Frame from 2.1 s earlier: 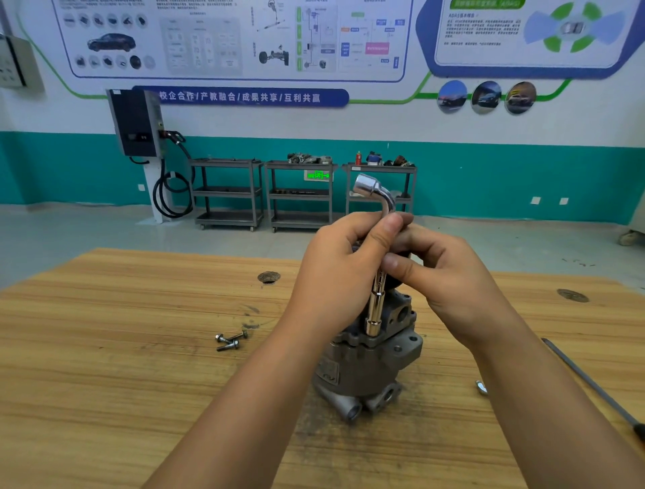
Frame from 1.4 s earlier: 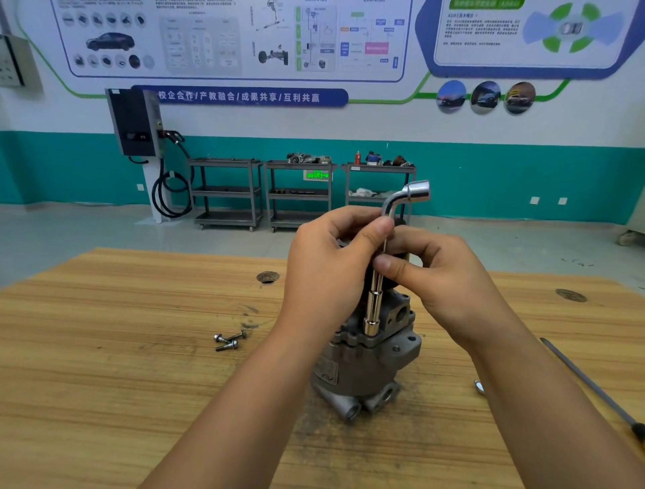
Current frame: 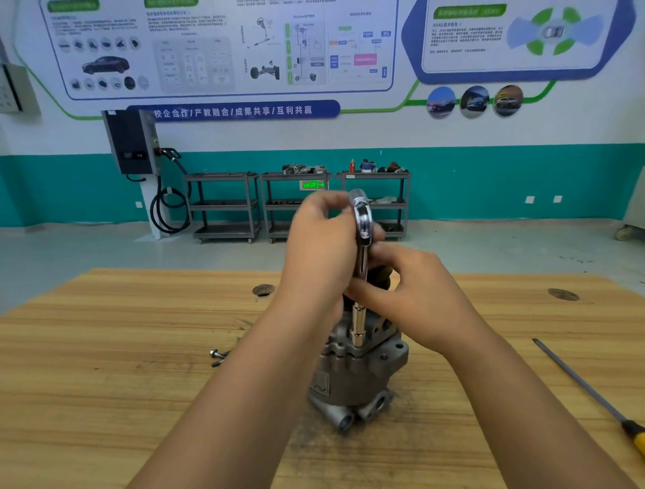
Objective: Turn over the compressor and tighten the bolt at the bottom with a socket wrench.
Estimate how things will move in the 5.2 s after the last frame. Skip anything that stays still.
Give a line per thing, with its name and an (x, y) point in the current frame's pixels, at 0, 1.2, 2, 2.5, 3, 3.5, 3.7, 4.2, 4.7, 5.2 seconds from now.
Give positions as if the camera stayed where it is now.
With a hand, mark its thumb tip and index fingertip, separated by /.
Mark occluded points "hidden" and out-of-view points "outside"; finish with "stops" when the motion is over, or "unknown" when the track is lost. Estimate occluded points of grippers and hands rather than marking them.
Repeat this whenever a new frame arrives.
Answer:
chrome L-shaped socket wrench: (361, 266) (360, 319) (366, 235) (386, 210) (404, 223) (361, 332) (360, 315) (374, 211) (363, 316) (358, 261)
left hand: (354, 210)/(365, 199) (387, 182)/(381, 225) (351, 173)/(389, 194) (384, 202)/(398, 224) (384, 223)/(424, 208) (405, 199)/(381, 239) (380, 198)/(382, 205) (360, 197)/(382, 215) (364, 189)/(373, 229) (313, 182)/(363, 211)
right hand: (341, 279)/(347, 280) (357, 276)/(342, 273) (346, 284)/(346, 276) (351, 294)/(350, 274) (360, 292)/(348, 268) (358, 289)/(342, 262) (355, 284)/(339, 267) (359, 274)/(338, 254) (371, 257)/(346, 260) (370, 259)/(346, 250)

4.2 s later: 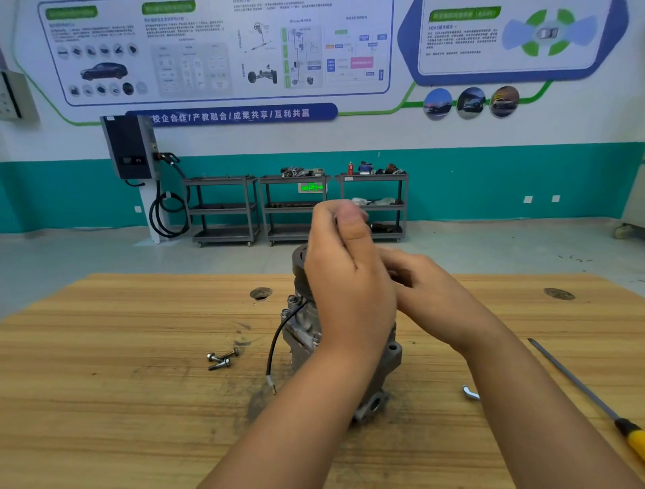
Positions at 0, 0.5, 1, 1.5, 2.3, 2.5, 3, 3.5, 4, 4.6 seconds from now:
gray metal compressor with pulley: (307, 333) (307, 333) (307, 333) (307, 333) (341, 332) (341, 333) (340, 331) (335, 325) (334, 323) (346, 327)
chrome L-shaped socket wrench: (362, 215) (354, 318) (349, 264) (355, 278) (414, 240) (403, 257) (406, 309) (420, 307) (419, 317) (441, 298)
left hand: (348, 201)/(371, 218) (353, 192)/(363, 232) (303, 186)/(353, 215) (319, 170)/(350, 211) (383, 360)/(288, 290) (372, 363)/(291, 295) (340, 361)/(285, 290) (300, 336)/(276, 302) (343, 350)/(284, 298) (311, 332)/(301, 304)
right hand: (350, 276)/(330, 257) (361, 260)/(337, 263) (361, 261)/(337, 253) (341, 291)/(331, 271) (414, 240)/(402, 255) (406, 258)/(400, 274) (395, 281)/(382, 272) (399, 278)/(389, 281) (390, 282)/(378, 282) (402, 275)/(396, 282)

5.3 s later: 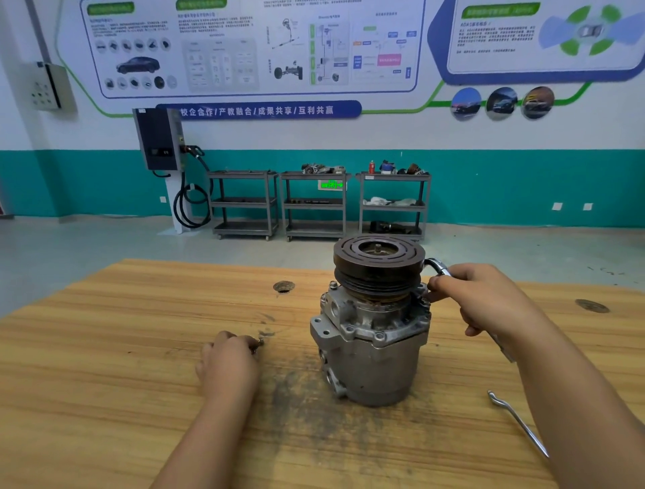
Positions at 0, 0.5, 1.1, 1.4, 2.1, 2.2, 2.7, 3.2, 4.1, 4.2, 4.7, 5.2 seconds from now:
chrome L-shaped socket wrench: (444, 273) (442, 274) (439, 274) (440, 274) (458, 256) (474, 268) (409, 250) (393, 254) (358, 248) stops
short silver bolt: hidden hidden hidden (234, 347) (342, 315) (345, 316) (347, 314) (350, 319) (347, 324) stops
left hand: (252, 345)/(255, 335) (239, 352)/(252, 345) (268, 344)/(265, 342) (307, 305)/(306, 305) (341, 312)/(348, 303) (342, 311)/(351, 305) (347, 313)/(353, 309) (355, 320)/(354, 315) (359, 322)/(350, 321) (360, 323)/(351, 320) (360, 322)/(348, 324) (347, 301)/(331, 300)
right hand: (430, 277)/(423, 284) (428, 277)/(423, 288) (428, 275)/(423, 285) (430, 276)/(424, 286) (452, 252)/(438, 260) (461, 234)/(443, 242) (396, 236)/(394, 228) (390, 243)/(386, 229) (348, 239)/(340, 232) (348, 243)/(338, 237) (359, 244)/(344, 245) (353, 246)/(336, 244)

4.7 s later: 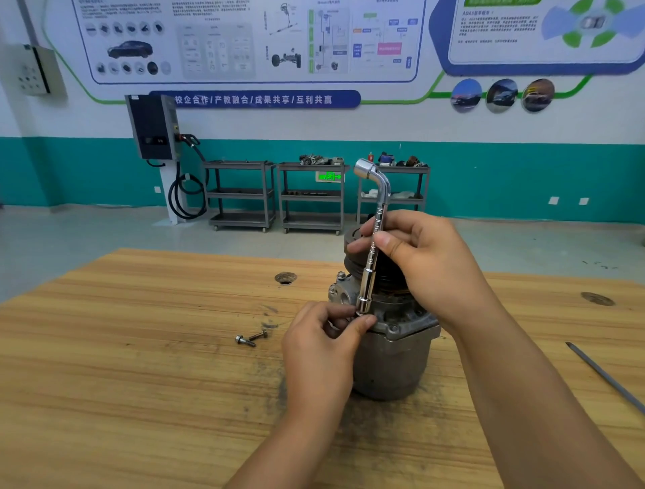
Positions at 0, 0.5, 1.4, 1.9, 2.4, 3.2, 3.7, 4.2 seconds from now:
left hand: (372, 315)/(361, 316) (359, 293)/(344, 291) (374, 284)/(360, 286) (372, 285)/(359, 286) (371, 282)/(359, 289) (374, 285)/(362, 290) stops
right hand: (373, 232)/(358, 233) (367, 235)/(349, 232) (354, 236)/(352, 229) (365, 244)/(349, 235) (355, 242)/(349, 236) (356, 248)/(344, 239) (346, 245)/(358, 247) (347, 247)/(363, 249)

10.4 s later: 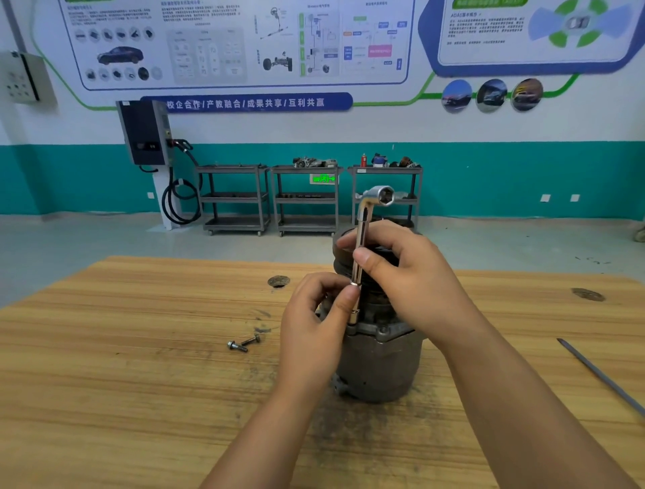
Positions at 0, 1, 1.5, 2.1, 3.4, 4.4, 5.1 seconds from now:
left hand: (357, 284)/(358, 286) (355, 286)/(360, 284) (357, 290)/(359, 288) (353, 292)/(355, 293) (364, 297)/(350, 286) (357, 288)/(355, 288) (359, 296)/(356, 298)
right hand: (351, 248)/(336, 241) (348, 245)/(337, 242) (348, 250)/(338, 242) (348, 248)/(340, 240) (337, 253)/(348, 251) (345, 250)/(341, 242) (349, 247)/(345, 244)

